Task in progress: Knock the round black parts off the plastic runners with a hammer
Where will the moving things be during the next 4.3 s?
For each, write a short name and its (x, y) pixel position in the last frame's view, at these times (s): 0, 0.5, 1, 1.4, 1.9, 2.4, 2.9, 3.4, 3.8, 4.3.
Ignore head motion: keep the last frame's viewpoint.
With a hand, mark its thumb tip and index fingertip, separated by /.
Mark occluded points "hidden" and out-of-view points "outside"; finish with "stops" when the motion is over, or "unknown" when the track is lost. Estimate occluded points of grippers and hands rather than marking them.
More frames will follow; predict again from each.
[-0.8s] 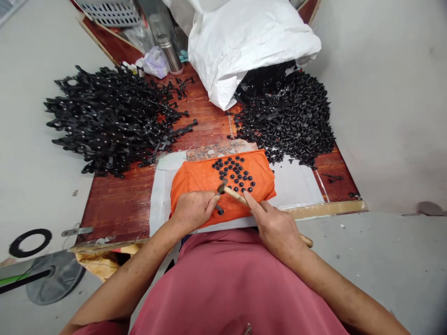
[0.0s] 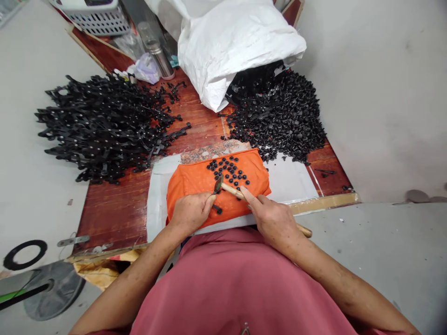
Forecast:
wooden-handled hammer: (237, 194) (252, 187) (254, 192) (213, 188) (218, 190) (322, 187) (289, 209) stops
black plastic runner piece: (215, 206) (212, 203) (209, 205) (187, 226) (180, 249) (226, 218) (235, 211) (234, 212) (232, 209) (215, 202)
left hand: (213, 197)/(207, 209) (210, 196)/(201, 208) (209, 194)/(202, 208) (199, 213)/(189, 233) (188, 231)/(182, 251) (225, 210)/(213, 223) (235, 202)/(224, 213) (235, 203)/(226, 213) (232, 202)/(228, 207) (218, 190)/(213, 199)
right hand: (258, 208)/(241, 189) (265, 202)/(255, 183) (266, 206)/(258, 188) (223, 193)/(224, 193) (232, 194)/(232, 192) (319, 198)/(319, 191) (295, 221)/(291, 206) stops

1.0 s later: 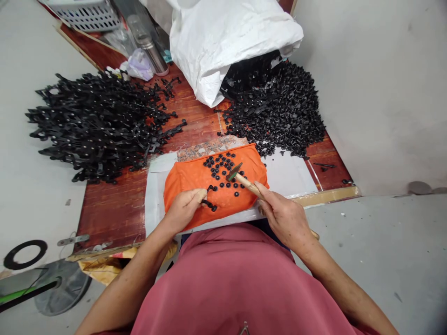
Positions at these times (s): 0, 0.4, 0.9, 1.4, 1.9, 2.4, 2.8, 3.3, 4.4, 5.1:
wooden-handled hammer: (252, 188) (211, 185) (215, 187) (322, 181) (288, 204) (288, 204) (288, 204) (287, 203) (277, 198) (274, 195)
black plastic runner piece: (207, 202) (185, 223) (178, 246) (224, 214) (233, 208) (233, 209) (230, 206) (213, 199) stops
left hand: (206, 191)/(200, 205) (196, 210)/(187, 230) (185, 228)/(181, 248) (222, 206)/(210, 219) (233, 198)/(223, 209) (233, 199)/(225, 209) (230, 198)/(226, 203) (215, 186)/(211, 196) stops
right hand: (264, 201)/(256, 183) (221, 189)/(222, 190) (230, 190)/(230, 188) (319, 193)/(319, 186) (295, 216)/(291, 201) (294, 215)/(290, 200) (294, 215)/(290, 200) (292, 214)/(291, 200) (286, 210)/(281, 193) (278, 207)/(276, 191)

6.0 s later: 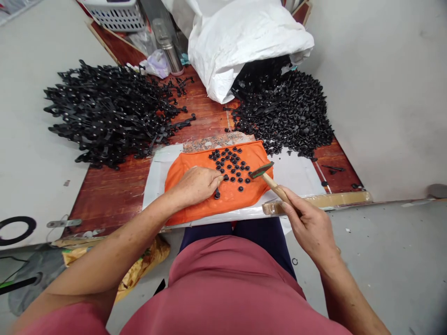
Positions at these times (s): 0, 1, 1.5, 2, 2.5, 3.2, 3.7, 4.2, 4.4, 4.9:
wooden-handled hammer: (279, 192) (251, 186) (254, 178) (263, 180) (271, 190) (299, 193) stops
black plastic runner piece: (217, 190) (217, 190) (216, 192) (216, 189) (210, 191) (183, 188) (207, 192) (213, 192) (214, 194) (213, 196)
left hand: (220, 177)/(214, 190) (219, 178)/(214, 189) (219, 180)/(214, 190) (218, 177)/(213, 189) (212, 180)/(209, 193) (201, 177)/(187, 198) (208, 179)/(205, 192) (214, 180)/(207, 192) stops
right hand: (285, 203)/(280, 186) (264, 198)/(256, 179) (264, 196)/(255, 176) (271, 195)/(266, 173) (279, 202)/(276, 184) (250, 184)/(244, 181) (225, 178)/(223, 179) (221, 181)/(220, 182) (222, 181)/(220, 182) (225, 177)/(223, 179)

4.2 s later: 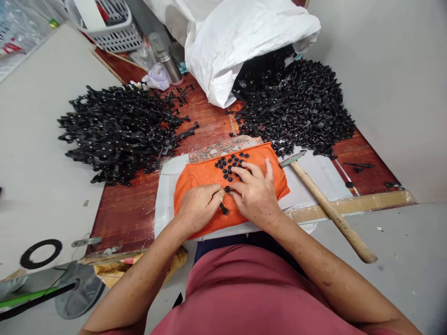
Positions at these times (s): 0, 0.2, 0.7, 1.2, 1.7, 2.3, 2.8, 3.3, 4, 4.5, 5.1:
wooden-handled hammer: (320, 196) (320, 196) (320, 196) (316, 188) (262, 200) (257, 202) (263, 190) (276, 195) (295, 201) (301, 208) (280, 200)
black plastic runner piece: (222, 204) (223, 205) (223, 207) (222, 205) (223, 206) (223, 206) (236, 209) (236, 208) (231, 204) (239, 199) (237, 200)
left hand: (222, 191)/(216, 204) (224, 192)/(217, 204) (223, 194)/(218, 204) (223, 194)/(218, 206) (223, 194)/(221, 205) (225, 194)/(222, 206) (242, 214)/(234, 198) (222, 209)/(218, 186) (231, 186)/(230, 190) (236, 184)/(234, 189) (233, 189)/(236, 188)
right hand: (230, 191)/(229, 191) (231, 190)/(229, 191) (234, 186)/(232, 188) (325, 203)/(334, 205) (285, 225)/(271, 198) (274, 221)/(261, 198) (257, 213)/(256, 212) (257, 223)/(260, 221) (281, 222)/(277, 215) (296, 227)/(292, 216) (299, 223)/(288, 197)

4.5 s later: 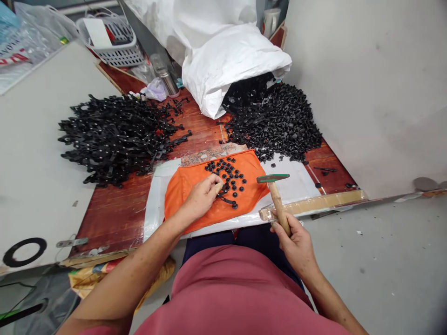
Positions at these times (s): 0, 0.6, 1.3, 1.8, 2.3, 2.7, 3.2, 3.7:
wooden-handled hammer: (279, 206) (258, 197) (251, 195) (249, 196) (250, 194) (253, 192) (247, 196) (247, 197)
right hand: (274, 221)/(271, 213) (273, 215)/(265, 194) (267, 213)/(257, 191) stops

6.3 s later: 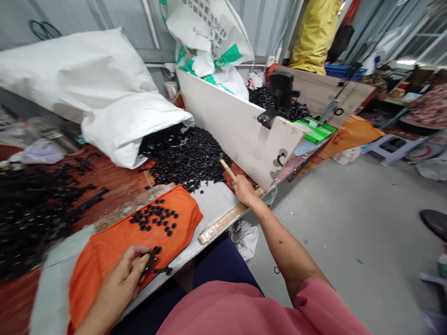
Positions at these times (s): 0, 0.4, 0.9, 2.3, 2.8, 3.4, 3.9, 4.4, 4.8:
wooden-handled hammer: (231, 175) (235, 188) (235, 191) (237, 193) (225, 187) (198, 206) stops
black plastic runner piece: hidden hidden hidden (144, 160) (97, 243) (103, 250) (74, 260) (131, 232) (136, 231)
orange cloth-covered pad: (135, 249) (135, 249) (135, 249) (135, 249) (135, 249) (147, 242) (149, 241) stops
left hand: (154, 251)/(151, 252) (149, 255)/(151, 257) outside (143, 151)/(144, 151) (113, 231)/(108, 231) (100, 252)/(104, 245) (70, 266)/(79, 258) (127, 236)/(133, 234) (133, 236)/(138, 232)
right hand: (231, 184)/(235, 180) (237, 197)/(236, 198) (235, 201)/(235, 200) (235, 200)/(235, 201) (221, 199)/(222, 198) (198, 215)/(199, 218) stops

